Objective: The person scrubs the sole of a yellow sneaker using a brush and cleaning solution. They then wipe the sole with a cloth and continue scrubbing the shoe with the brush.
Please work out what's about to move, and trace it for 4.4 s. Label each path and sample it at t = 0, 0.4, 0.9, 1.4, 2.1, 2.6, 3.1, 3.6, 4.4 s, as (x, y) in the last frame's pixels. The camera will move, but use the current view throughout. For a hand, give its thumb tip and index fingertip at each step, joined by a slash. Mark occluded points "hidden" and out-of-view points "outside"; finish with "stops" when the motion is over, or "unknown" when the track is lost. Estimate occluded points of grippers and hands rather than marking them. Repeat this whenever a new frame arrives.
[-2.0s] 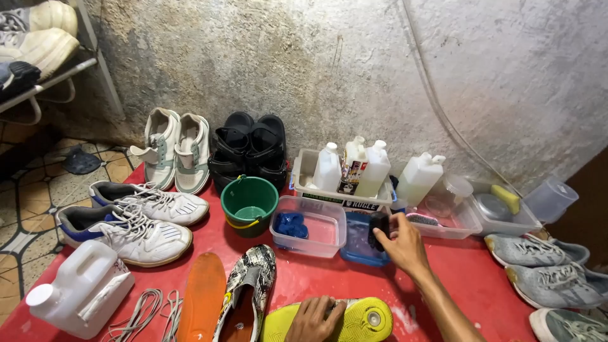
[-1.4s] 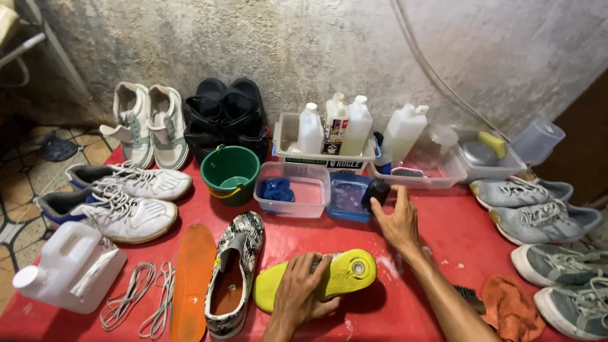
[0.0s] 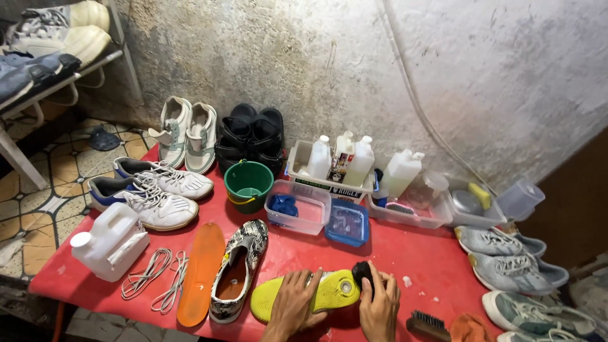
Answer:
black scrubbing brush: (363, 278) (368, 282) (369, 289) (369, 291) (352, 295) (349, 293) (346, 287) (344, 285) (354, 283)
right hand: (366, 280)/(370, 263) (371, 285)/(374, 268) (363, 290)/(371, 277) (364, 296)/(374, 282) (336, 305)/(343, 287) (332, 307)/(336, 291) (329, 298)/(333, 284) (328, 299)/(332, 282) (332, 290)/(340, 275)

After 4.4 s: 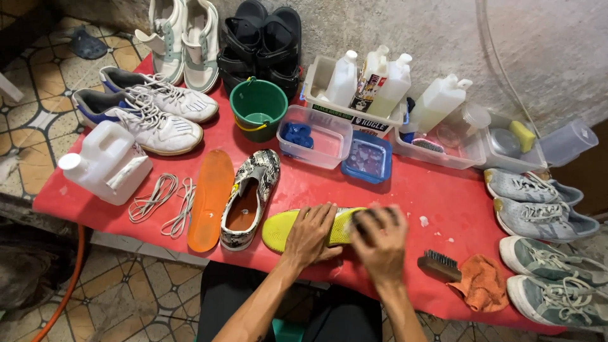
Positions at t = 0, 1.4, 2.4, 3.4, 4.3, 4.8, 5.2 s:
black scrubbing brush: (374, 222) (379, 215) (378, 221) (388, 232) (369, 244) (370, 247) (392, 229)
right hand: (350, 228)/(360, 213) (360, 218)/(368, 205) (361, 221)/(369, 209) (369, 235)/(377, 226) (345, 254)/(351, 246) (348, 261)/(354, 246) (373, 231)/(386, 219)

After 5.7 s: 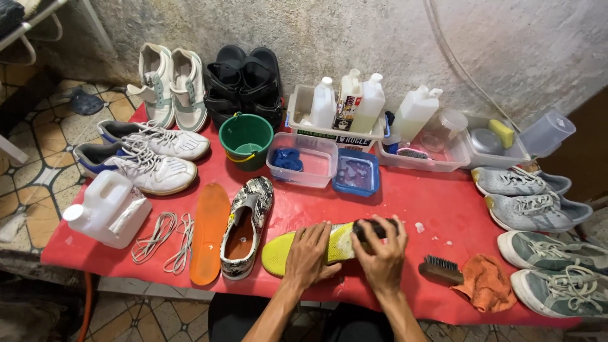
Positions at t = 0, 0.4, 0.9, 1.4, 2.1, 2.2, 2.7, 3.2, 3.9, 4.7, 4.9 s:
black scrubbing brush: (375, 229) (351, 238) (346, 237) (354, 242) (376, 228) (353, 239) (360, 238) (368, 236) (375, 227) (385, 246) (376, 255)
right hand: (354, 236)/(361, 222) (337, 252)/(337, 236) (333, 252)/(330, 237) (335, 253)/(335, 244) (355, 235)/(364, 220) (337, 254)/(336, 241) (341, 244)/(343, 234) (346, 242)/(351, 231) (357, 233)/(362, 218) (371, 248)/(381, 232) (359, 259)/(364, 250)

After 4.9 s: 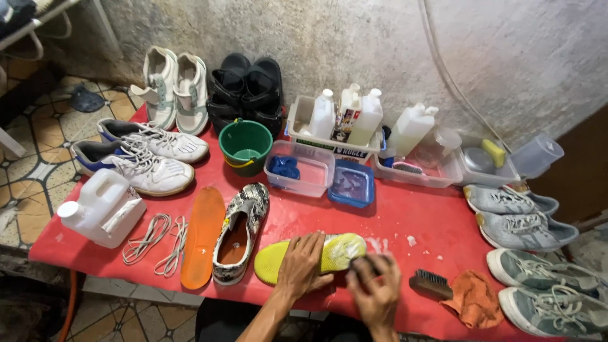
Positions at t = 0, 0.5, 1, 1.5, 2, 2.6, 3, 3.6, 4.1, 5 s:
black scrubbing brush: (368, 268) (359, 269) (354, 270) (377, 257) (367, 259) (361, 247) (370, 249) (352, 251) (354, 250) (375, 237)
right hand: (351, 271)/(357, 262) (336, 277)/(343, 269) (332, 283)/(336, 273) (356, 261)/(382, 240) (344, 264)/(369, 252) (339, 256)/(356, 241) (349, 256)/(367, 241) (332, 265)/(341, 243) (336, 265)/(346, 246) (355, 242)/(375, 232)

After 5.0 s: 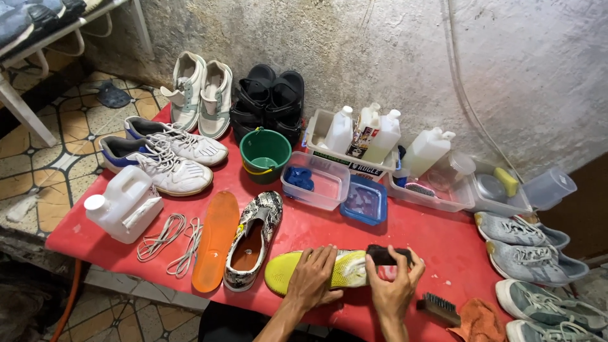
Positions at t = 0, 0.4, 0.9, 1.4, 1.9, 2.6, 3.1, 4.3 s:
black scrubbing brush: (389, 256) (366, 270) (370, 281) (366, 285) (370, 289) (392, 275) (388, 271) (361, 259)
right hand: (369, 259)/(389, 250) (349, 290)/(361, 264) (351, 297)/(366, 280) (348, 300)/(364, 285) (349, 305)/(370, 288) (373, 281)/(394, 271) (371, 279)/(388, 263) (341, 271)/(352, 249)

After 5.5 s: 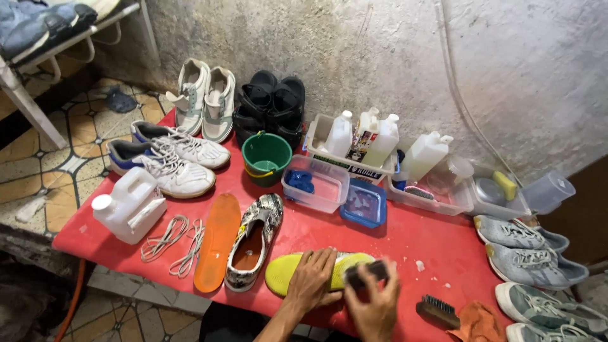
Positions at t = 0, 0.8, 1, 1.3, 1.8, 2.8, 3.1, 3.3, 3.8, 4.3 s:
black scrubbing brush: (367, 275) (380, 287) (389, 292) (390, 291) (378, 292) (371, 287) (374, 289) (384, 286) (395, 280) (376, 281)
right hand: (346, 282)/(359, 267) (356, 286)/(380, 285) (366, 288)/(394, 287) (367, 287)/(395, 286) (353, 293)/(378, 283) (349, 295)/(368, 281) (352, 295)/(369, 283) (362, 291)/(381, 282) (375, 282)/(397, 272) (355, 288)/(370, 272)

